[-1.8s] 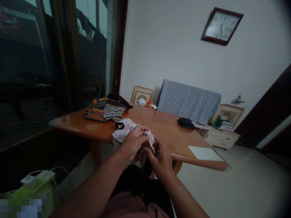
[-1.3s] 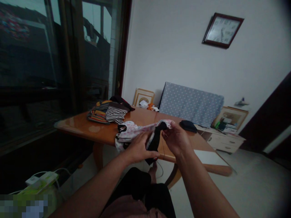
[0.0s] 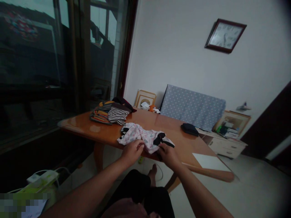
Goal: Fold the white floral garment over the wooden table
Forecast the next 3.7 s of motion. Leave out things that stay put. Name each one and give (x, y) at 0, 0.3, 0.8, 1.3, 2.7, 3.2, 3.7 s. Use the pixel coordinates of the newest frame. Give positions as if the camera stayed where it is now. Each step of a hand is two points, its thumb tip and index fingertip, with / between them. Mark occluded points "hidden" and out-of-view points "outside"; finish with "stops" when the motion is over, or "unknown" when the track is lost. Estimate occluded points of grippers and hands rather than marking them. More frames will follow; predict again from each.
white floral garment with black trim: (145, 136) (153, 128) (148, 132) (147, 142) (149, 140) (145, 138) (149, 142)
left hand: (144, 146)/(145, 144) (134, 138)/(135, 130) (129, 112)/(127, 111) (149, 153)/(143, 153) (148, 138)/(149, 137) (152, 144)/(151, 151) (147, 137)/(148, 139)
right hand: (158, 149)/(156, 150) (181, 117)/(180, 118) (190, 123)/(191, 123) (174, 143)/(175, 147) (165, 147)/(167, 148) (172, 146)/(166, 142) (160, 162)/(158, 155)

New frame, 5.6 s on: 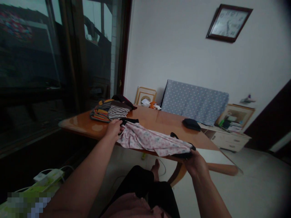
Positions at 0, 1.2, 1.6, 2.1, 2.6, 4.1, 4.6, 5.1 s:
white floral garment with black trim: (151, 140) (153, 142) (150, 139) (150, 139) (150, 140) (151, 144) (149, 148) (148, 148)
right hand: (189, 149)/(187, 144) (189, 148)/(188, 145) (183, 147)/(180, 143) (175, 150)/(176, 145) (181, 148)/(181, 151) unknown

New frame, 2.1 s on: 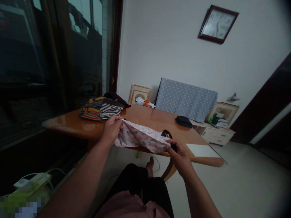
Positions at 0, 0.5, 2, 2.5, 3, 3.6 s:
white floral garment with black trim: (142, 137) (143, 138) (143, 142) (141, 146) (140, 146) (139, 137)
left hand: (123, 122)/(123, 120) (126, 126)/(123, 127) (127, 130)/(125, 132) (122, 137)/(114, 129) (123, 133)/(123, 132) (137, 139)/(142, 143)
right hand: (167, 146)/(167, 142) (173, 144)/(172, 147) unknown

